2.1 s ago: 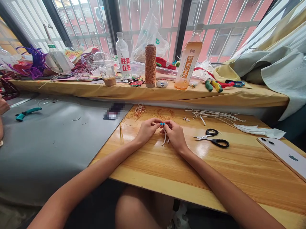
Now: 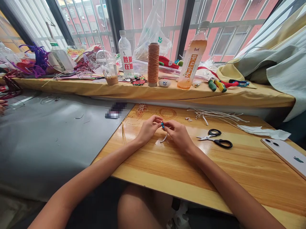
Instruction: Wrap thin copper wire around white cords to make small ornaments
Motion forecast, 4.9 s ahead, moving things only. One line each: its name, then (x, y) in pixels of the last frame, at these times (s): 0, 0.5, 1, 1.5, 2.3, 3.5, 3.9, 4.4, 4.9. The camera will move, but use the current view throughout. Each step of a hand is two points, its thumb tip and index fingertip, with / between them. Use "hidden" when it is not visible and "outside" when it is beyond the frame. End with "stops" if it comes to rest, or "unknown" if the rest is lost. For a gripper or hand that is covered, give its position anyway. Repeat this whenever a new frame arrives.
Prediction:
white cord ornament with copper wire: (165, 132) (166, 133) (167, 132) (166, 133) (162, 128) (164, 128) (166, 128) stops
left hand: (162, 123)/(163, 121) (162, 125)/(163, 125) (163, 125)/(163, 126) (161, 124)/(162, 127) (161, 124)/(160, 125) (162, 123)/(160, 129) (162, 123)/(160, 129) (161, 123)/(160, 130) (161, 121)/(162, 127)

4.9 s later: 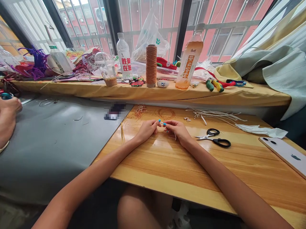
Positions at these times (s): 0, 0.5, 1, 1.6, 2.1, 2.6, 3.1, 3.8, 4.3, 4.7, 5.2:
left hand: (160, 121)/(161, 128) (160, 124)/(160, 128) (160, 123)/(158, 129) (163, 126)/(161, 131) (163, 125)/(163, 131) (160, 120)/(163, 126) (162, 125)/(161, 132) (159, 124)/(160, 124) (161, 125)/(162, 126) (162, 127)/(164, 126) (163, 125)/(164, 127)
right hand: (163, 124)/(163, 124) (161, 128)/(160, 127) (161, 127)/(161, 129) (163, 123)/(163, 123) (163, 124)/(163, 123) (164, 122)/(164, 121) (164, 123)/(164, 122) (164, 125)/(164, 126) stops

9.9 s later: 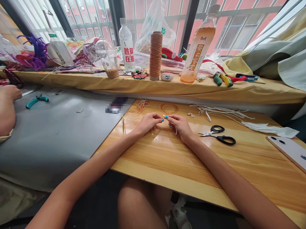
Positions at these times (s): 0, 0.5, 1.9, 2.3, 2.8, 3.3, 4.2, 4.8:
white cord ornament with copper wire: (169, 121) (168, 120) (169, 122) (166, 122) (167, 122) (172, 125) (172, 125) (170, 128)
right hand: (166, 116)/(165, 119) (166, 118)/(167, 120) (166, 118)/(166, 120) (166, 121)/(166, 125) (167, 121)/(167, 125) (167, 121)/(170, 124) (167, 121)/(168, 124) (167, 121)/(166, 122)

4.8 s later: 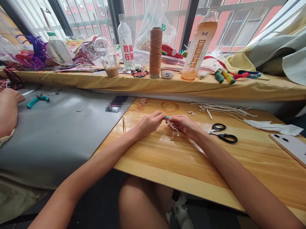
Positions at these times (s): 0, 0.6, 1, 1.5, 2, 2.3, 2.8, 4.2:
white cord ornament with copper wire: (171, 126) (170, 124) (169, 125) (167, 125) (168, 124) (169, 123) (166, 120) (165, 122)

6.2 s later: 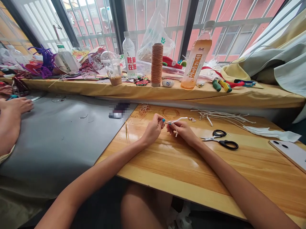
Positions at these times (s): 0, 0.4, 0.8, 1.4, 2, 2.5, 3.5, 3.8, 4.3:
white cord ornament with copper wire: (171, 123) (173, 124) (166, 121) (168, 127) (170, 129) (169, 129) (171, 128) stops
left hand: (164, 120)/(163, 122) (165, 121)/(165, 123) (160, 120)/(160, 121) (166, 126)/(166, 128) (165, 124)/(166, 126) (167, 125)/(166, 126) (167, 124)/(172, 122) (167, 123)/(170, 122) (166, 123)/(169, 123)
right hand: (168, 124)/(168, 130) (168, 125)/(168, 132) (165, 130)/(166, 136) (173, 124)/(172, 125) (168, 124)/(165, 126) (167, 122)/(166, 123) (170, 122)/(167, 116) (170, 121)/(174, 112) (169, 121)/(169, 121)

